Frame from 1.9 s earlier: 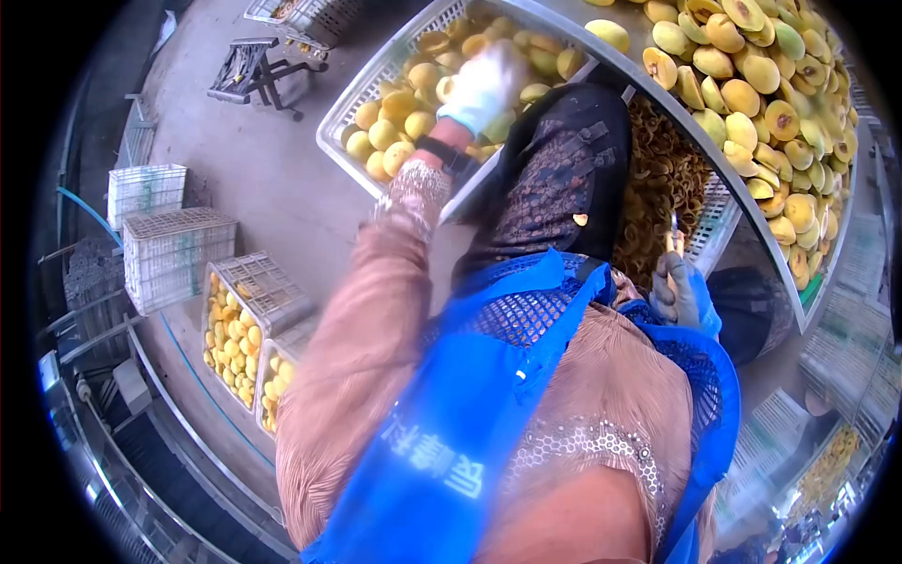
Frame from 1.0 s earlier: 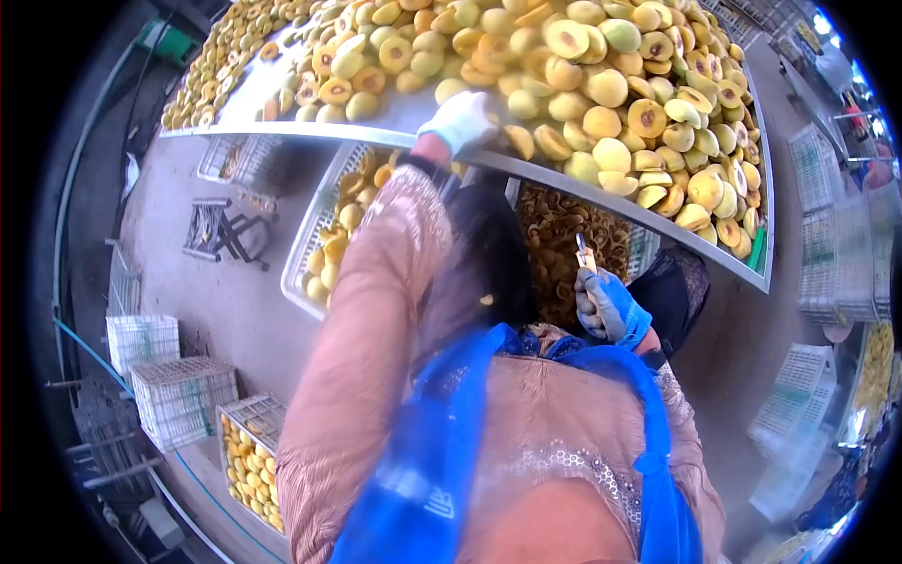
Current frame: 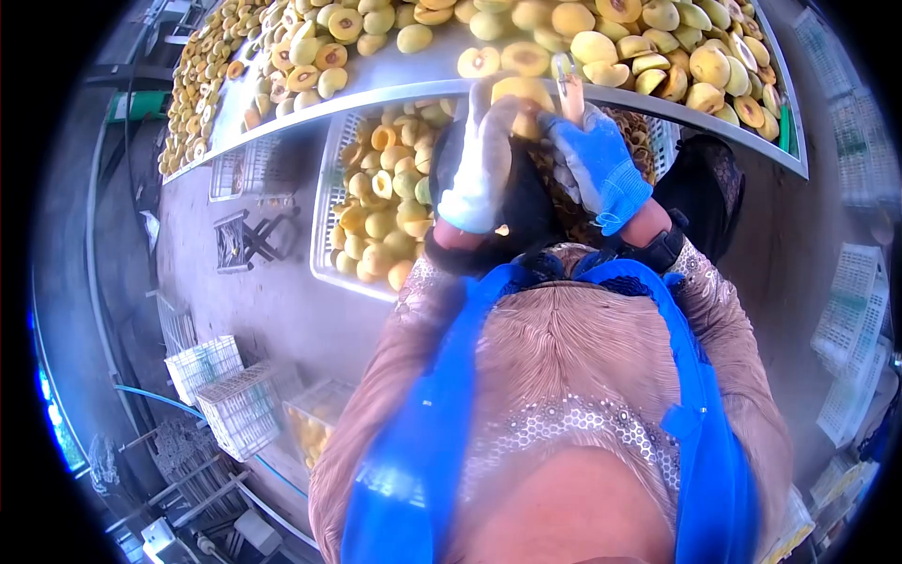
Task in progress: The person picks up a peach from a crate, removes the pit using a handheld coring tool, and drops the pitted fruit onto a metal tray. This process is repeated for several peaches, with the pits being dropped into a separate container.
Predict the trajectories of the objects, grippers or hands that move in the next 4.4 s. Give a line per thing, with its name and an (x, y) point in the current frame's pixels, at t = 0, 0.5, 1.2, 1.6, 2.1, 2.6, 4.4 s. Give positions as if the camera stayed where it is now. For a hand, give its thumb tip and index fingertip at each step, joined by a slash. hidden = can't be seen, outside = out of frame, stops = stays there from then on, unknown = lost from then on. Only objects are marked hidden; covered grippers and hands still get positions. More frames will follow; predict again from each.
wooden-handled coring tool: (568, 90) (585, 101) (586, 107) (598, 113) (596, 134) (584, 137) (569, 166)
yellow peach half: (521, 106) (539, 114) (544, 119) (548, 124) (538, 118) (545, 113) (522, 123)
left hand: (517, 101)/(520, 84) (538, 111)/(535, 89) (550, 117)/(537, 98) (543, 113)/(536, 94) (523, 97)/(523, 85) (535, 98)/(530, 80) (519, 113)/(514, 98)
right hand: (541, 117)/(544, 123) (562, 123)/(562, 137) (561, 127)/(561, 129) (575, 134)/(579, 141) (580, 155)/(578, 158) (556, 187)/(547, 162) (578, 185)/(578, 205)

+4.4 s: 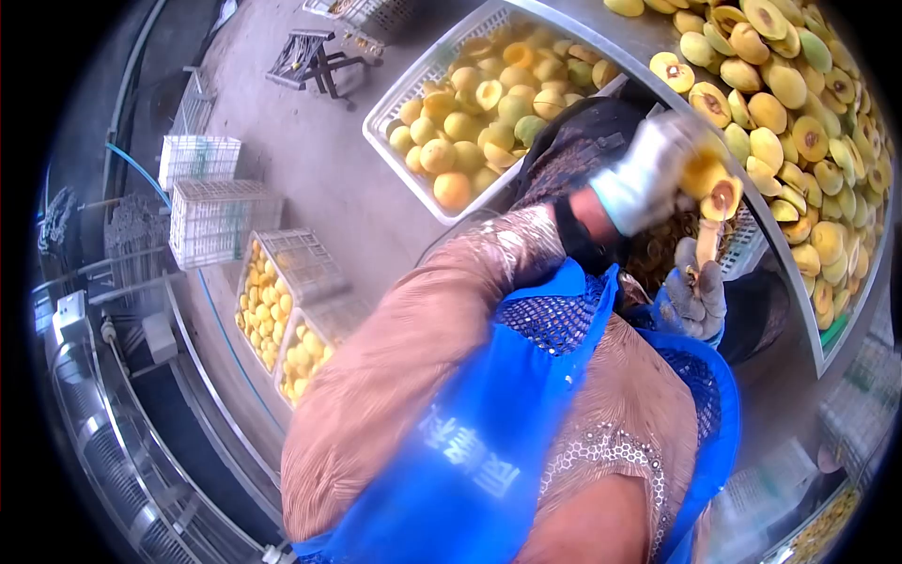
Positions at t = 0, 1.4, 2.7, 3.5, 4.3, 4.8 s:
wooden-handled coring tool: (709, 237) (748, 187) (703, 209) (681, 233) (749, 213) (744, 190)
yellow peach half: (672, 70) (718, 116) (697, 182) hidden hidden hidden
yellow peach half: (709, 103) (709, 103) (709, 103) (709, 103) (723, 97) (724, 149)
left hand: (712, 164)/(712, 146) (728, 103)/(730, 101) (719, 146)/(723, 168) (502, 73)/(496, 61) (754, 103)/(746, 87) (740, 111)/(740, 128)
right hand: (704, 258)/(690, 271) (741, 208)/(717, 212) (693, 219)/(683, 236) (671, 248)/(664, 258) (737, 230)/(723, 244) (733, 197)/(720, 210)

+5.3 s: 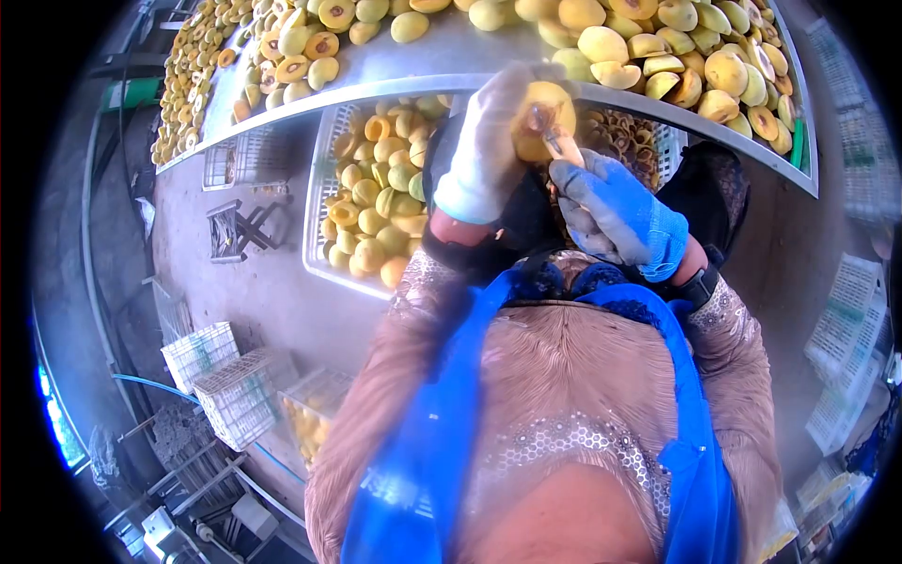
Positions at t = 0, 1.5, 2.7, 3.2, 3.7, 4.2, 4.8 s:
wooden-handled coring tool: (560, 144) (584, 166) (538, 129) (537, 161) (558, 154) (578, 165) (576, 137)
yellow peach half: (409, 27) hidden (515, 95) (530, 120) (444, 111) hidden hidden
left hand: (517, 67)/(554, 74) (379, 27)/(362, 21) (475, 67)/(507, 77) (495, 86)/(518, 100) (406, 101)/(420, 92) (332, 72)/(319, 70) (421, 7)/(421, 6)
right hand: (556, 182)/(548, 187) (578, 181)/(584, 197) (527, 160)/(511, 168) (535, 189)/(522, 206) (569, 183)/(571, 208) (576, 182)/(583, 197) (572, 156)/(578, 172)

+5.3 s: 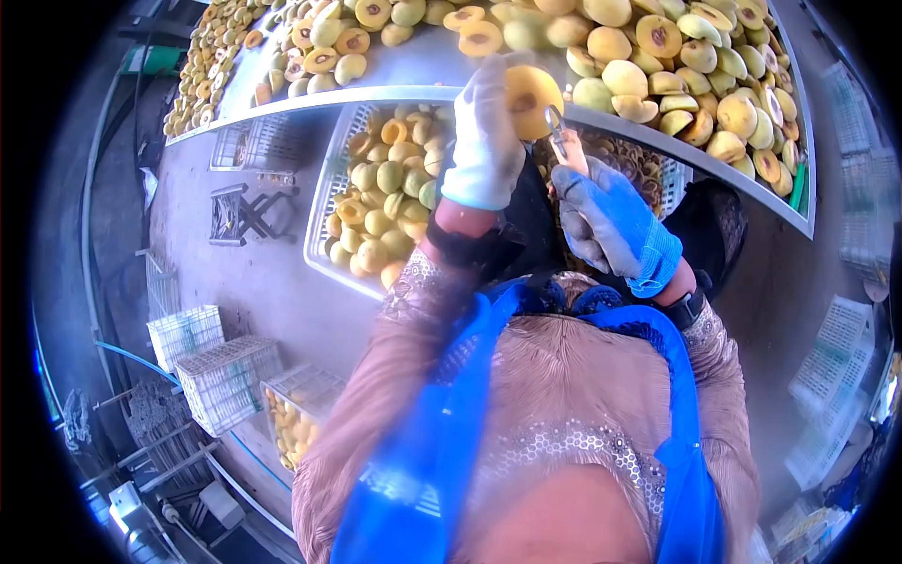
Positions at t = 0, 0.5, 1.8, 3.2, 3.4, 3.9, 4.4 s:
wooden-handled coring tool: (565, 147) (560, 175) (596, 183) (551, 177) (534, 176) (582, 194) (588, 177)
yellow peach half: (530, 102) (561, 138) hidden hidden hidden hidden hidden
yellow peach half: (479, 38) (479, 38) (472, 5) (551, 144) (546, 142) hidden hidden
yellow peach half: hidden hidden hidden hidden hidden (466, 4) (484, 30)
left hand: (489, 62)/(529, 59) (534, 94)/(558, 98) (498, 38)/(479, 13) (506, 91)/(565, 122) (506, 95)/(537, 111) (385, 86)/(367, 77) (472, 14)/(457, 3)
right hand: (558, 167)/(562, 188) (550, 201)/(541, 219) (588, 196)/(595, 209) (558, 188)/(555, 217) (542, 195)/(544, 221) (580, 205)/(586, 221) (581, 189)/(588, 208)

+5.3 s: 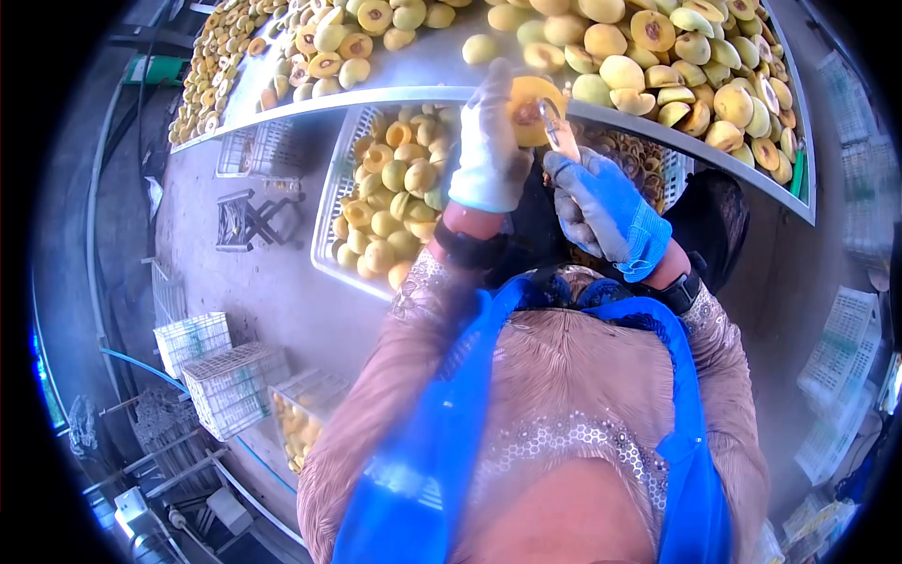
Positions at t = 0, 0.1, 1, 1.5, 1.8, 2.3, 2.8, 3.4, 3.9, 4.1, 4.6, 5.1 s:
wooden-handled coring tool: (560, 135) (558, 141) (608, 121) (584, 157) (582, 161) (567, 172) (583, 192) (589, 175) (564, 119) (549, 116) (549, 145) (556, 163)
yellow peach half: (534, 110) (539, 116) (559, 138) (557, 127) (575, 134) (577, 146) hidden hidden hidden hidden hidden hidden
yellow-green peach half: (481, 49) (481, 49) (481, 49) (481, 49) (481, 49) (481, 49) (481, 49) (476, 54) (470, 61) (500, 88) (528, 117) (542, 138)
left hand: (505, 70)/(533, 71) (507, 75)/(533, 79) (531, 96)/(565, 100) (539, 93)/(559, 102) (547, 98)/(560, 102) (554, 111)/(570, 112) (420, 200)/(405, 176) (481, 48)/(479, 29) (436, 32)/(479, 35) (465, 48)/(500, 58) (501, 76)/(528, 95) (522, 86)/(561, 119)
right hand: (548, 176)/(542, 185) (545, 177)/(537, 189) (582, 152)/(582, 138) (566, 181)/(563, 181) (567, 183)/(547, 184) (572, 186)/(571, 210) (581, 211)/(591, 223) (585, 194)/(594, 202) (556, 145)/(571, 165) (532, 151)/(545, 162) (541, 191)/(528, 189) (547, 195)/(541, 214)

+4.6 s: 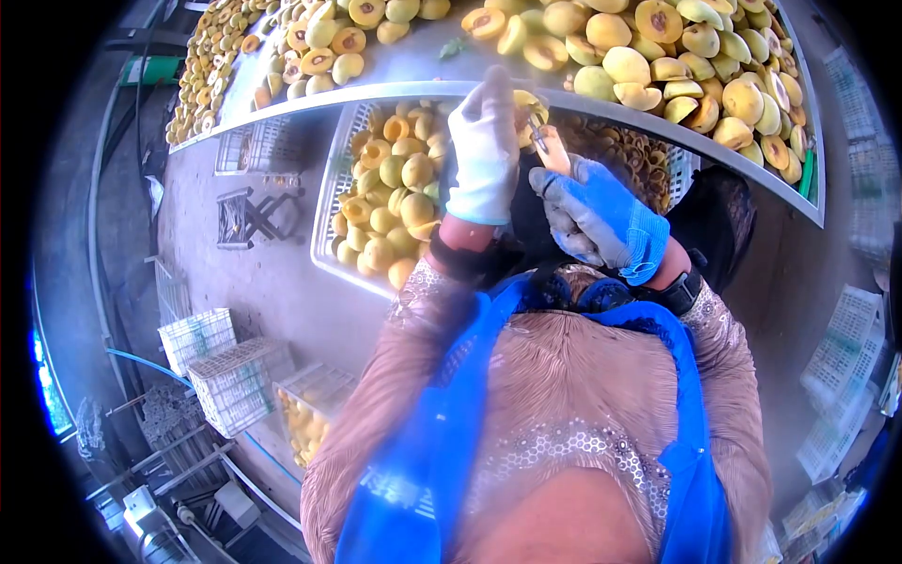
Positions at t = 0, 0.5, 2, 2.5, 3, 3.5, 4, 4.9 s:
wooden-handled coring tool: (548, 147) (555, 166) (619, 155) (632, 93) (613, 156) (591, 157) (575, 173) (607, 180)
yellow-green peach half: (526, 116) (540, 139) hidden hidden hidden hidden hidden hidden
yellow peach half: (483, 24) (483, 24) (480, 27) (566, 85) (552, 106) (574, 126) (586, 143) hidden
left hand: (496, 73)/(526, 92) (518, 84)/(561, 118) (498, 26)/(483, 17) (565, 78)/(547, 61) (535, 80)/(536, 79) (557, 94)/(566, 93) (571, 98)/(603, 119) (523, 39)/(520, 14)
right hand: (539, 197)/(525, 194) (545, 201)/(539, 220) (610, 180)/(618, 193) (594, 107)/(598, 101) (591, 185)/(589, 172) (564, 195)/(553, 188) (578, 206)/(578, 219) (597, 194)/(604, 207)

